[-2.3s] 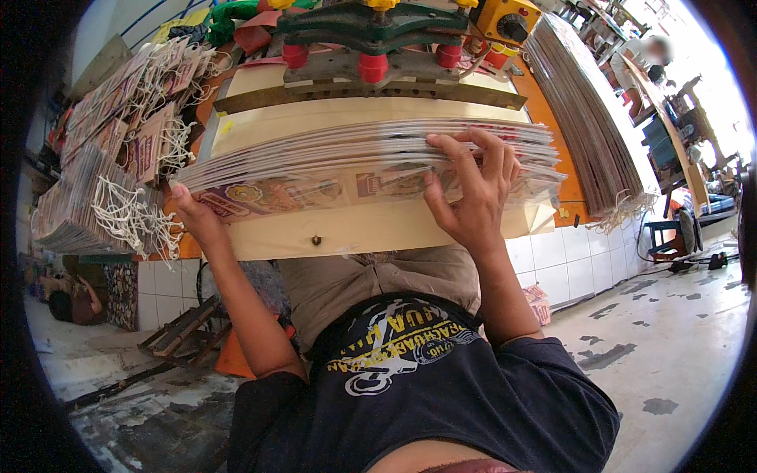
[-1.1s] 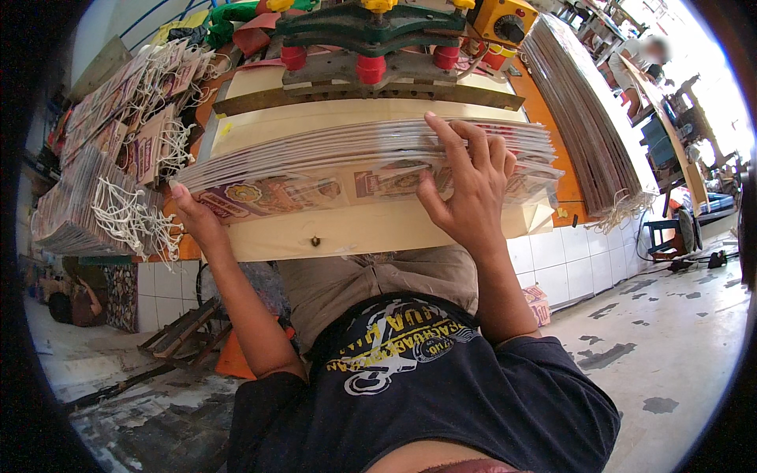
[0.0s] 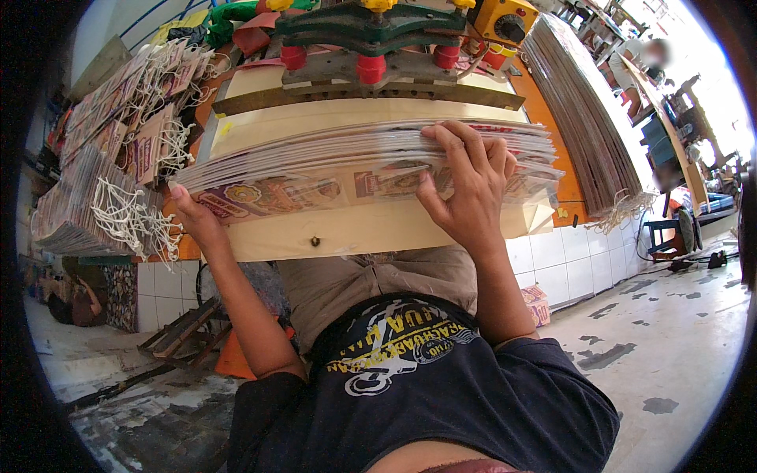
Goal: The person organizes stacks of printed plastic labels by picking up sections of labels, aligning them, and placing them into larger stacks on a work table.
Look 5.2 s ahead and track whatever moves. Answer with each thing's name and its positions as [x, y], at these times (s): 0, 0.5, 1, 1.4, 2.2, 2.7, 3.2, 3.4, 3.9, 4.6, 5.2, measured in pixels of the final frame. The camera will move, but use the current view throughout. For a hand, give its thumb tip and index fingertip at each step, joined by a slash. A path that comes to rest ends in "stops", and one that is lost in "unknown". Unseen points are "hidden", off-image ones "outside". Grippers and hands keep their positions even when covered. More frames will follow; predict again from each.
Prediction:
stack of long printed plastic labels: [367, 163] [374, 167] [383, 166] [383, 161] [405, 160] [398, 162] [397, 163] [396, 159] [388, 170] [387, 197] [322, 110]
left hand: [170, 189]/[188, 175] [170, 189]/[192, 177] [164, 188]/[190, 175] [164, 187]/[180, 180] [159, 188]/[161, 183] [161, 189]/[165, 181] [163, 189]/[165, 185] [162, 190]/[172, 178] [162, 190]/[175, 181] [173, 170]/[189, 162] unknown
right hand: [431, 175]/[437, 133] [428, 177]/[436, 134] [424, 179]/[434, 136] [428, 179]/[436, 133] [560, 190]/[571, 153] [548, 177]/[547, 151] [514, 211]/[546, 146] [514, 201]/[541, 134] [505, 194]/[516, 151] [517, 239]/[524, 198] [511, 239]/[491, 219]

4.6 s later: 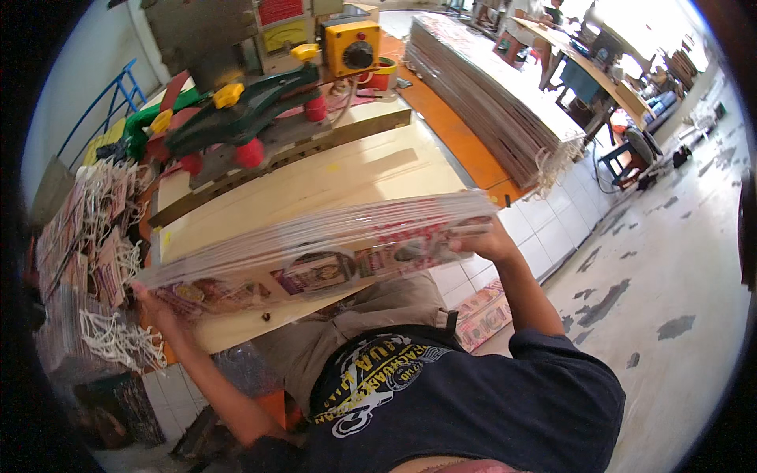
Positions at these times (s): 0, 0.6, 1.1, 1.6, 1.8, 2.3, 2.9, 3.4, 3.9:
stack of long printed plastic labels: [317, 254] [236, 202] [271, 166] [324, 174] [403, 111] [543, 80] [546, 33] [527, 33] [516, 56]
right hand: [451, 247]/[447, 205] [447, 249]/[425, 236] [460, 252]/[433, 235] [508, 247]/[483, 224] [513, 242]/[489, 219] [553, 209]/[540, 190] [607, 110]/[594, 96] [599, 95]/[587, 88] [589, 103]/[577, 101]

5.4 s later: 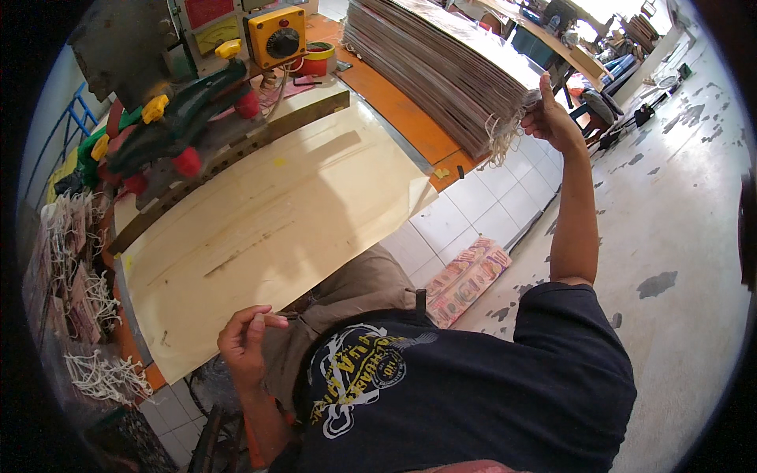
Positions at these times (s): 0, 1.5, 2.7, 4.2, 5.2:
right hand: [544, 76]/[526, 111] [533, 123]/[529, 104] [500, 132]/[509, 111] [502, 145]/[529, 126] outside

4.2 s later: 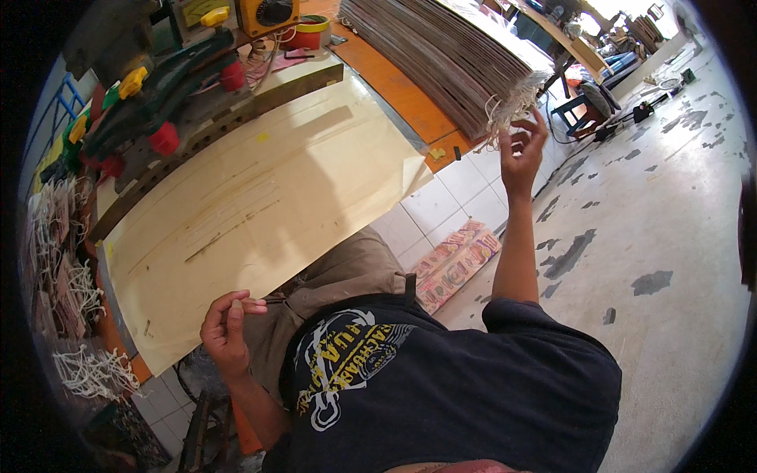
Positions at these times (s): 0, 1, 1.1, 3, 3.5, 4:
right hand: [504, 129]/[533, 111] outside outside unknown

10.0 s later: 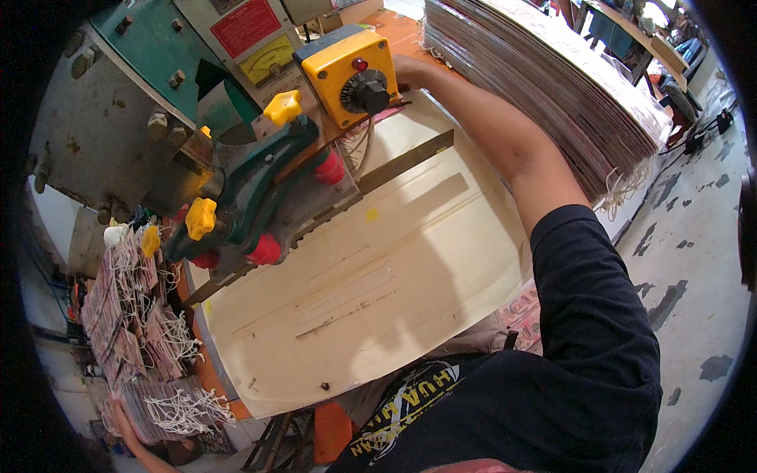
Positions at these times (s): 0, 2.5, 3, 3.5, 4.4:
right hand: [377, 83]/[374, 81] [446, 86]/[441, 77] [466, 97]/[458, 92] [519, 165]/[502, 150] [411, 395]/[388, 388]

